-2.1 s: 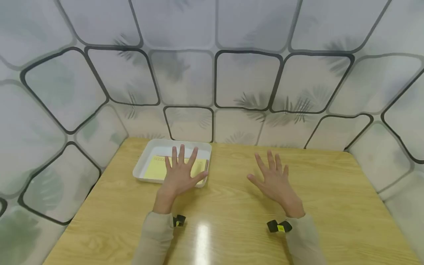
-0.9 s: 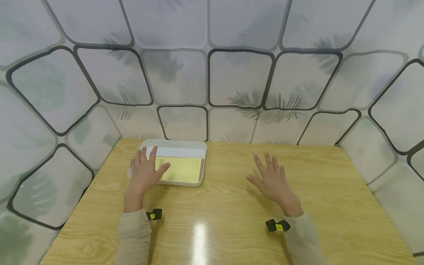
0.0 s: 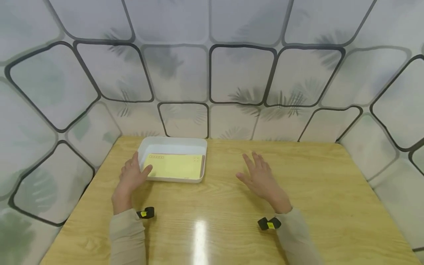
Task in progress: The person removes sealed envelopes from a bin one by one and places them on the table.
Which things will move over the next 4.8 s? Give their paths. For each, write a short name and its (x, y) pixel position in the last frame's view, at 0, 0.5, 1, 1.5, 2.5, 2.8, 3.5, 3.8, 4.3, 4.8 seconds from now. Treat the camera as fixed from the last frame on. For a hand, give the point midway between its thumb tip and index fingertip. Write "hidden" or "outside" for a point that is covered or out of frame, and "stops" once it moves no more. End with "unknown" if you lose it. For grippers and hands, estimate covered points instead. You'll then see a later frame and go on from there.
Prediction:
right hand: (241, 164) (217, 164) (201, 164) (194, 162) (185, 165) (186, 163) (185, 163) (185, 161) (191, 154) (189, 159)

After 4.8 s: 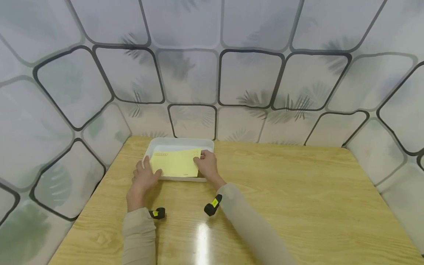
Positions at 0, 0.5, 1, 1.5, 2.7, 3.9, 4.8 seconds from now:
yellow envelope: (176, 163) (179, 160) (198, 155) (216, 154) (247, 152) stops
right hand: (196, 159) (204, 156) (222, 149) (241, 148) (271, 152) (273, 152) (279, 152)

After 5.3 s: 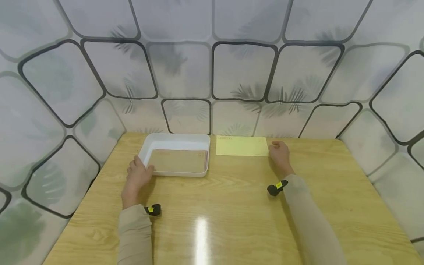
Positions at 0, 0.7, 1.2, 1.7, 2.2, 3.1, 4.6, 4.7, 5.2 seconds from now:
right hand: (271, 145) (225, 146) (208, 150) (203, 156) (204, 166) (200, 167) (196, 159) stops

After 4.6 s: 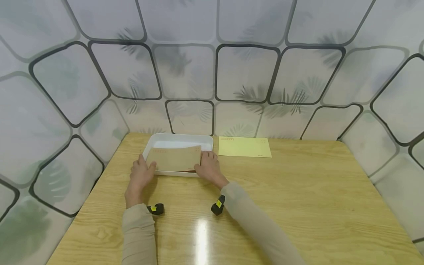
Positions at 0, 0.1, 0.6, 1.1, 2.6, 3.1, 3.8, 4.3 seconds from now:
brown envelope: (175, 160) (174, 159) (173, 159) (178, 159) (191, 157) (197, 158) (210, 158) (220, 155)
right hand: (199, 159) (199, 159) (197, 159) (201, 157) (217, 153) (223, 155) (236, 157) (247, 154)

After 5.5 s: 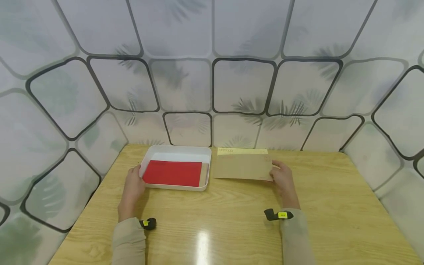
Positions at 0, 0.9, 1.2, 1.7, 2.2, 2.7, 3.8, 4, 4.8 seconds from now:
right hand: (271, 166) (275, 163) (277, 162) (278, 161) (278, 161) (277, 162) (267, 158) (262, 159) (238, 162)

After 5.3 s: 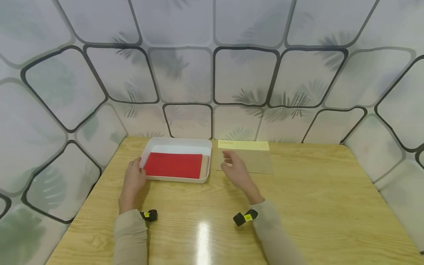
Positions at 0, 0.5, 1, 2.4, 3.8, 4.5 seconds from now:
right hand: (222, 157) (205, 160) (202, 169) (194, 171) (190, 172) (189, 170)

